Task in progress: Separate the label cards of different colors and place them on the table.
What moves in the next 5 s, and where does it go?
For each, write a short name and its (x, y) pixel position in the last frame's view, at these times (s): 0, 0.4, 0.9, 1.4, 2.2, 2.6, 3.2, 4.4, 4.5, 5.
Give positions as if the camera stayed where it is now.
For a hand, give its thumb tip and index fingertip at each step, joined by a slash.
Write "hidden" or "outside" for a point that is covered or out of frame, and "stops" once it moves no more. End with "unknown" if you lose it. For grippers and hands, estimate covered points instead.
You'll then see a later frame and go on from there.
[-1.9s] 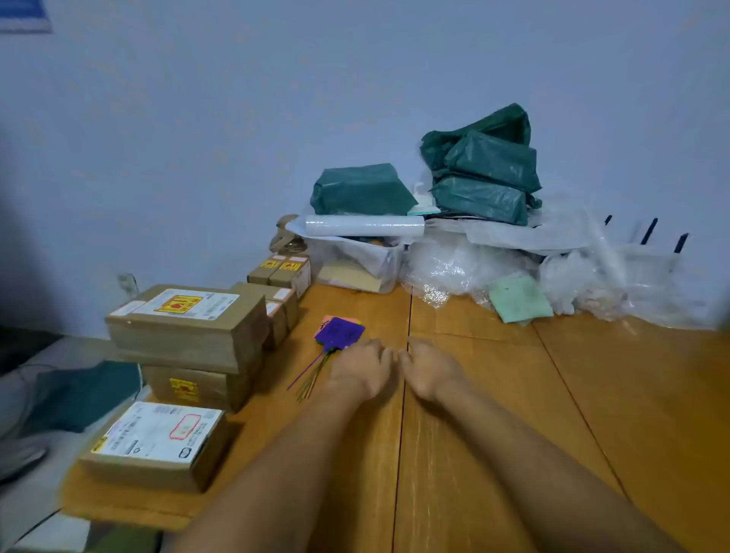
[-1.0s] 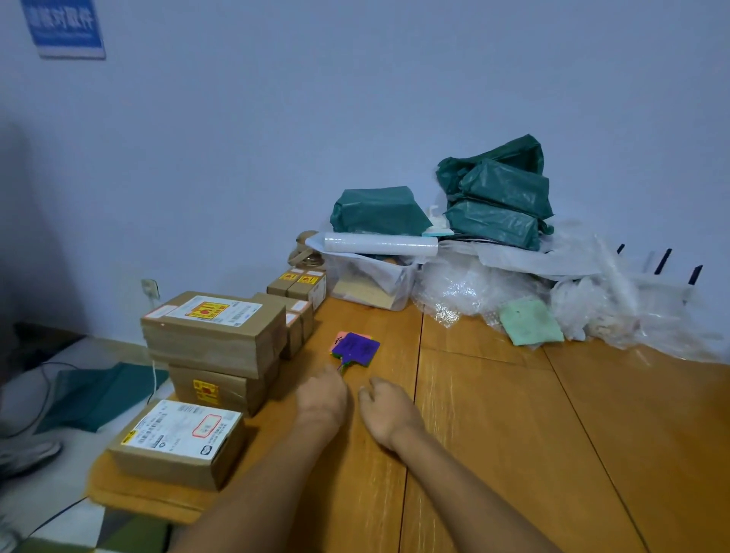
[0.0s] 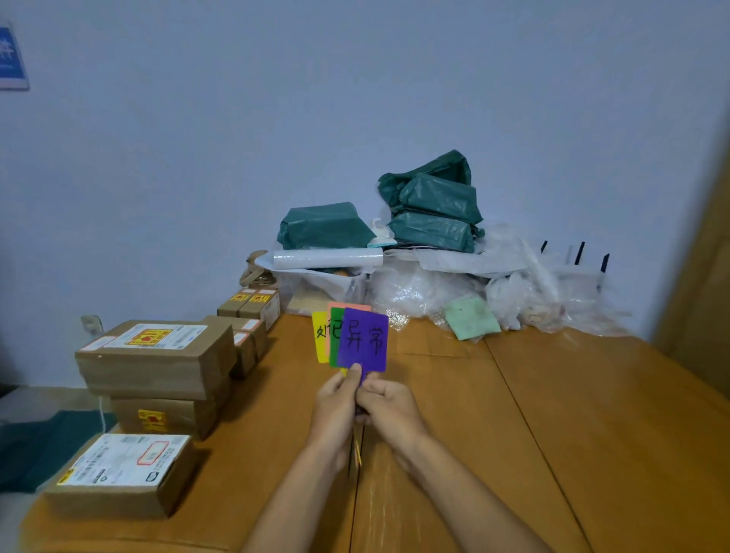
purple label card: (363, 340) (378, 344) (442, 341) (647, 364) (649, 374) (672, 393) stops
green label card: (335, 336) (356, 342) (366, 338) (424, 337) (452, 344) (449, 352) (524, 350) (569, 379) stops
pink label card: (349, 307) (367, 307) (388, 307) (408, 308) (446, 313) (414, 344) (435, 351) (420, 342) (416, 339) (433, 345)
yellow label card: (322, 336) (347, 339) (342, 342) (401, 337) (424, 340) (414, 373) (412, 355) (391, 343) (385, 346) (341, 344)
left hand: (361, 368)/(374, 371) (383, 372)/(395, 378) (375, 366)/(387, 367) (425, 366)/(435, 368) (451, 373)/(460, 377) (449, 387)/(456, 385) (448, 386)/(456, 389) (418, 378)/(432, 381) (405, 379)/(419, 381) (354, 376)/(369, 376)
right hand: (356, 395)/(347, 400) (384, 392)/(373, 403) (432, 373)/(426, 387) (679, 391)/(668, 408) (650, 380)/(658, 381) (454, 379)/(454, 379) (541, 363)/(546, 355) (421, 357)/(416, 356) (417, 351)/(413, 354) (434, 355)/(439, 353)

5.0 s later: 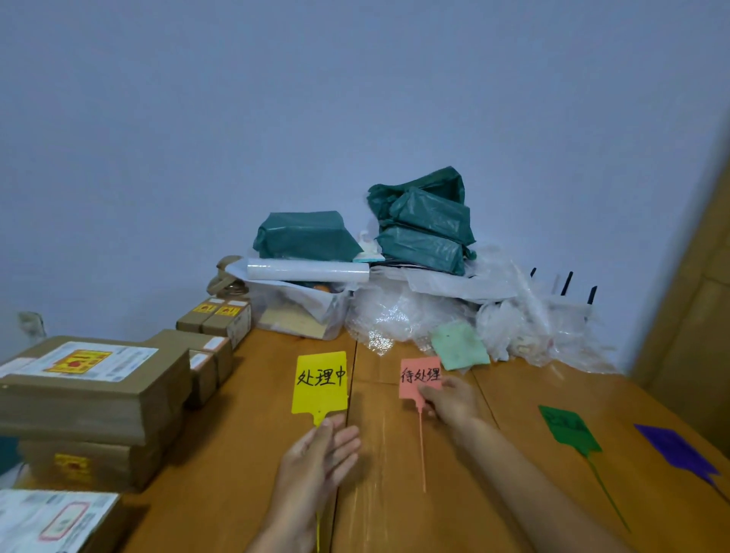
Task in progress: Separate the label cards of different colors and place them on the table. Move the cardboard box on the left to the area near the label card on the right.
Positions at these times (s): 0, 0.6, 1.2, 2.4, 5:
pink label card: (421, 379) (422, 404) stops
yellow label card: (321, 383) (311, 383) (301, 375) (295, 392) (295, 392)
large cardboard box with fragile sticker: (91, 385) (91, 385) (91, 385) (136, 371) hidden
flat cardboard box with white shipping label: (55, 525) (55, 525) (55, 525) outside outside
left hand: (334, 421)/(351, 422) (319, 420)/(336, 419) (243, 481)/(264, 490) outside/(37, 522) outside/(347, 512)
right hand: (423, 392)/(428, 388) (356, 381)/(353, 390) (312, 390)/(318, 385) (103, 421)/(123, 353) outside/(449, 497)

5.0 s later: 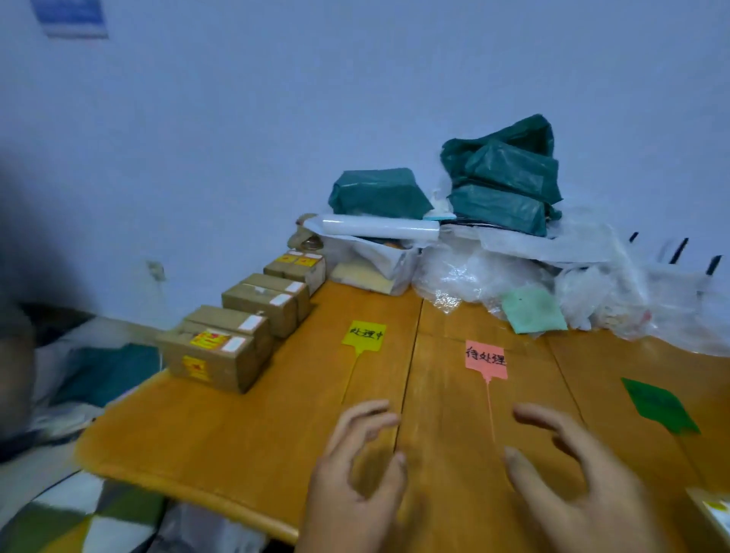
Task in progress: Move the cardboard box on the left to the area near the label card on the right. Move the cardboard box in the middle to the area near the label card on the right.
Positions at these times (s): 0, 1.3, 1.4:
small cardboard box with fragile sticker and handwriting: (206, 357) (277, 368) (326, 376)
small plain cardboard box with red-edged label: (232, 328) (299, 347) (353, 359)
left hand: (405, 454)/(409, 417) (285, 390)/(261, 350) (330, 402)/(308, 355)
right hand: (503, 476)/(507, 421) (326, 351)/(326, 354) (375, 358)/(375, 361)

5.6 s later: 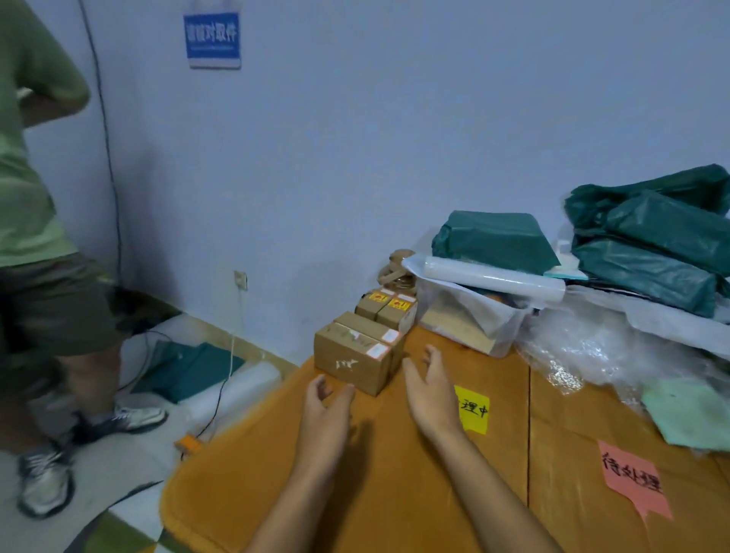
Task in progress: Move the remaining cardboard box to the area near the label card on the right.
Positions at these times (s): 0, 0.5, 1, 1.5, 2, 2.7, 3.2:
small cardboard box with handwriting: (350, 359) (338, 366) (548, 515) outside outside stops
small plain cardboard box with red-edged label: (372, 337) (367, 354) (630, 540) outside outside stops
small cardboard box with fragile sticker: (374, 304) (374, 304) (374, 304) (374, 304) (374, 304) (375, 310) (410, 388)
small cardboard box with fragile sticker: (397, 312) (397, 312) (397, 312) (397, 312) (397, 312) (395, 318) (448, 409)
left hand: (352, 377)/(328, 368) (358, 364)/(334, 348) outside/(566, 497) outside (583, 540)/(559, 503) (376, 295)/(361, 295) (414, 406)/(408, 383)
right hand: (407, 356)/(421, 345) (382, 354)/(378, 356) outside outside outside (392, 310)/(402, 305) (449, 426)/(468, 403)

